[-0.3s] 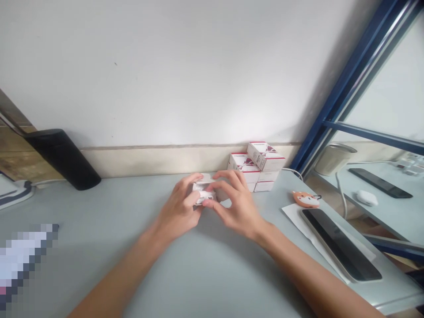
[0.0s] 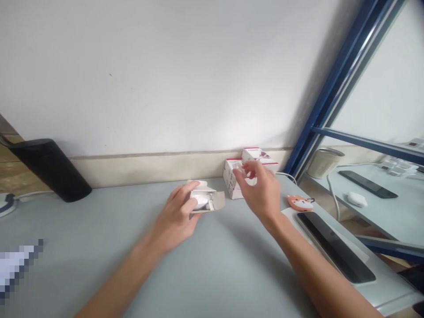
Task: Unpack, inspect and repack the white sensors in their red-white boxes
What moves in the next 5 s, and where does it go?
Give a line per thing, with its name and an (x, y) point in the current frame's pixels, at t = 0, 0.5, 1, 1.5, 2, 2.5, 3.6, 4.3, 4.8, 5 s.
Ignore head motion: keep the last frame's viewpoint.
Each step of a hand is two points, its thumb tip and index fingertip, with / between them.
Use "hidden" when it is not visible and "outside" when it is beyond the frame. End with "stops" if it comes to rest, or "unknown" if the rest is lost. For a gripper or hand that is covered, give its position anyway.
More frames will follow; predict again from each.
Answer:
left hand: (198, 206)/(195, 212) (197, 206)/(198, 209) (196, 204)/(200, 196) (196, 203)/(200, 195) (197, 202)/(199, 198) (198, 202)/(199, 197) (198, 203)/(199, 201) (197, 204)/(198, 201) (197, 203)/(200, 198) (198, 205)/(199, 204)
right hand: (236, 171)/(242, 172) (240, 172)/(242, 167) (214, 202)/(205, 201) (212, 205)/(205, 201) (209, 204)/(208, 202) (207, 207)/(208, 201) (232, 175)/(231, 174) (249, 174)/(243, 173) (241, 178)/(234, 174) (229, 188)/(220, 185)

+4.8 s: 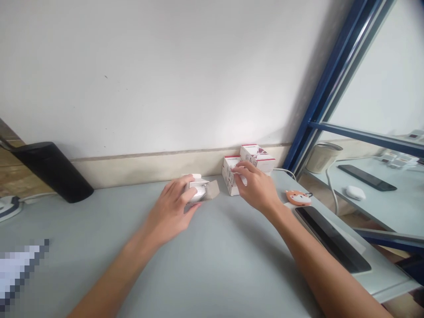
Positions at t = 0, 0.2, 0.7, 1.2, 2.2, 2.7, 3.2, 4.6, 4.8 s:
red-white sensor box: (198, 190) (199, 192) (204, 194) (203, 189) (153, 202) (141, 208) stops
white motion sensor: (198, 192) (199, 193) (204, 194) (205, 190) (215, 186) (204, 197) (205, 207) (211, 219) (208, 220)
clear plastic bag: hidden hidden hidden (205, 189) (213, 188) (206, 193) (242, 168) hidden hidden
left hand: (195, 200)/(198, 195) (197, 202)/(197, 201) (198, 204)/(204, 203) (199, 201)/(203, 182) (158, 191)/(166, 184) (197, 200)/(204, 195) (202, 205)/(209, 198) (201, 208)/(220, 208) (199, 209)/(216, 205)
right hand: (238, 175)/(232, 171) (226, 185)/(217, 182) (219, 188)/(216, 190) (214, 185)/(214, 189) (235, 169)/(237, 173) (217, 180)/(222, 188) (259, 160)/(260, 159) (281, 141)/(282, 152) (282, 138)/(273, 150)

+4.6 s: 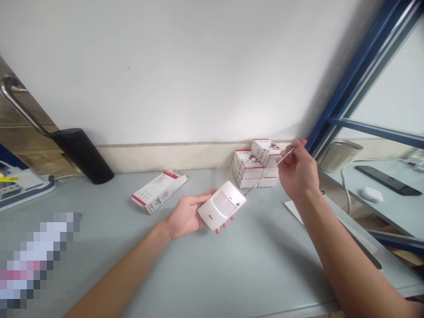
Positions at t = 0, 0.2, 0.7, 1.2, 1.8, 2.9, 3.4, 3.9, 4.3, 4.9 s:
white motion sensor: (222, 205) (220, 206) (220, 203) (213, 196) (213, 199) (189, 180) (196, 187) (202, 196) (204, 199) (202, 193)
clear plastic bag: hidden hidden hidden hidden hidden (217, 176) (240, 167) (241, 171) (234, 178) (230, 164)
left hand: (214, 195)/(231, 196) (211, 196)/(227, 194) (211, 195)/(225, 192) (207, 187)/(220, 184) (208, 184)/(217, 190) (184, 174)/(193, 171) (191, 178)/(203, 179) (199, 186)/(213, 186) (201, 189)/(214, 185) (199, 183)/(208, 177)
right hand: (297, 134)/(297, 145) (299, 131)/(287, 143) (268, 150)/(274, 163) (229, 178)/(237, 186) (226, 177)/(233, 187) (227, 182)/(223, 185) (260, 157)/(262, 159) (258, 159)/(255, 159) (252, 159)/(248, 159) (223, 183)/(219, 183)

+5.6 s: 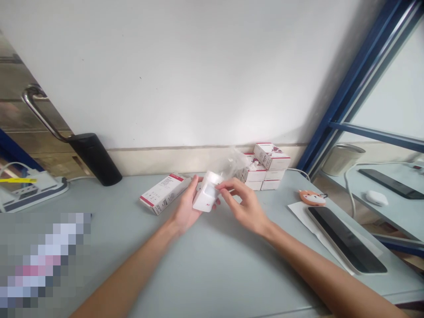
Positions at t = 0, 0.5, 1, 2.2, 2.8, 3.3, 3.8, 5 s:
white motion sensor: (207, 192) (217, 190) (219, 188) (205, 182) (218, 184) (217, 197) (212, 186) (202, 186)
clear plastic bag: (225, 171) (218, 179) (221, 185) (207, 183) (218, 182) (218, 196) (212, 186) (207, 187)
left hand: (203, 176)/(212, 182) (210, 187)/(214, 181) (220, 200)/(219, 188) (208, 181)/(206, 172) (215, 192)/(210, 178) (213, 187)/(221, 189) (197, 172)/(209, 178) (184, 183)/(188, 174)
right hand: (223, 190)/(219, 191) (220, 191)/(224, 181) (220, 200)/(222, 185) (222, 186)/(225, 184) (236, 177)/(237, 183) (232, 183)/(234, 188) (230, 183)/(231, 189) (229, 183)/(229, 181)

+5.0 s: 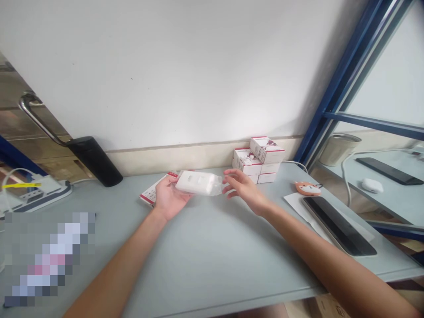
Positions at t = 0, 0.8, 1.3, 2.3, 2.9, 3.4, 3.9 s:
white motion sensor: (197, 183) (200, 187) (209, 182) (215, 180) (201, 187) (207, 183) (204, 191)
clear plastic bag: (203, 184) (201, 187) (210, 182) (214, 180) (201, 187) (207, 185) (204, 192)
left hand: (180, 180)/(183, 172) (184, 180)/(193, 174) (205, 186)/(203, 172) (207, 180)/(206, 180) (196, 175)/(203, 176) (186, 165)/(200, 170) unknown
right hand: (224, 179)/(224, 177) (215, 186)/(218, 189) (225, 176)/(229, 180) (235, 175)/(233, 179) (218, 190)/(217, 194) (207, 200)/(213, 173) (209, 196)/(211, 181)

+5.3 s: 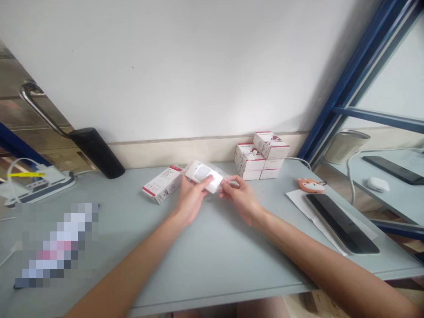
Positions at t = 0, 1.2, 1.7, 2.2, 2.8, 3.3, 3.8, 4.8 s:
red-white sensor box: (164, 182) (164, 182) (164, 182) (166, 179) (186, 175) (205, 185) (210, 187) (207, 185)
white motion sensor: (205, 176) (209, 176) (204, 192) (207, 175) (214, 168) (230, 155) (224, 162) (219, 162)
clear plastic bag: (205, 177) (209, 176) (204, 192) (207, 175) (214, 168) (230, 154) (224, 160) (219, 160)
left hand: (213, 176)/(201, 168) (202, 165)/(206, 182) (198, 170)/(199, 184) (184, 166)/(178, 158) (193, 179)/(195, 157) (214, 189)/(220, 165) (213, 188)/(220, 168) (214, 186)/(215, 169)
right hand: (219, 179)/(226, 184) (228, 176)/(225, 180) (207, 211)/(213, 168) (212, 190)/(211, 167) (236, 184)/(211, 171) (227, 173)/(229, 152) (223, 182)/(227, 168) (221, 180)/(227, 177)

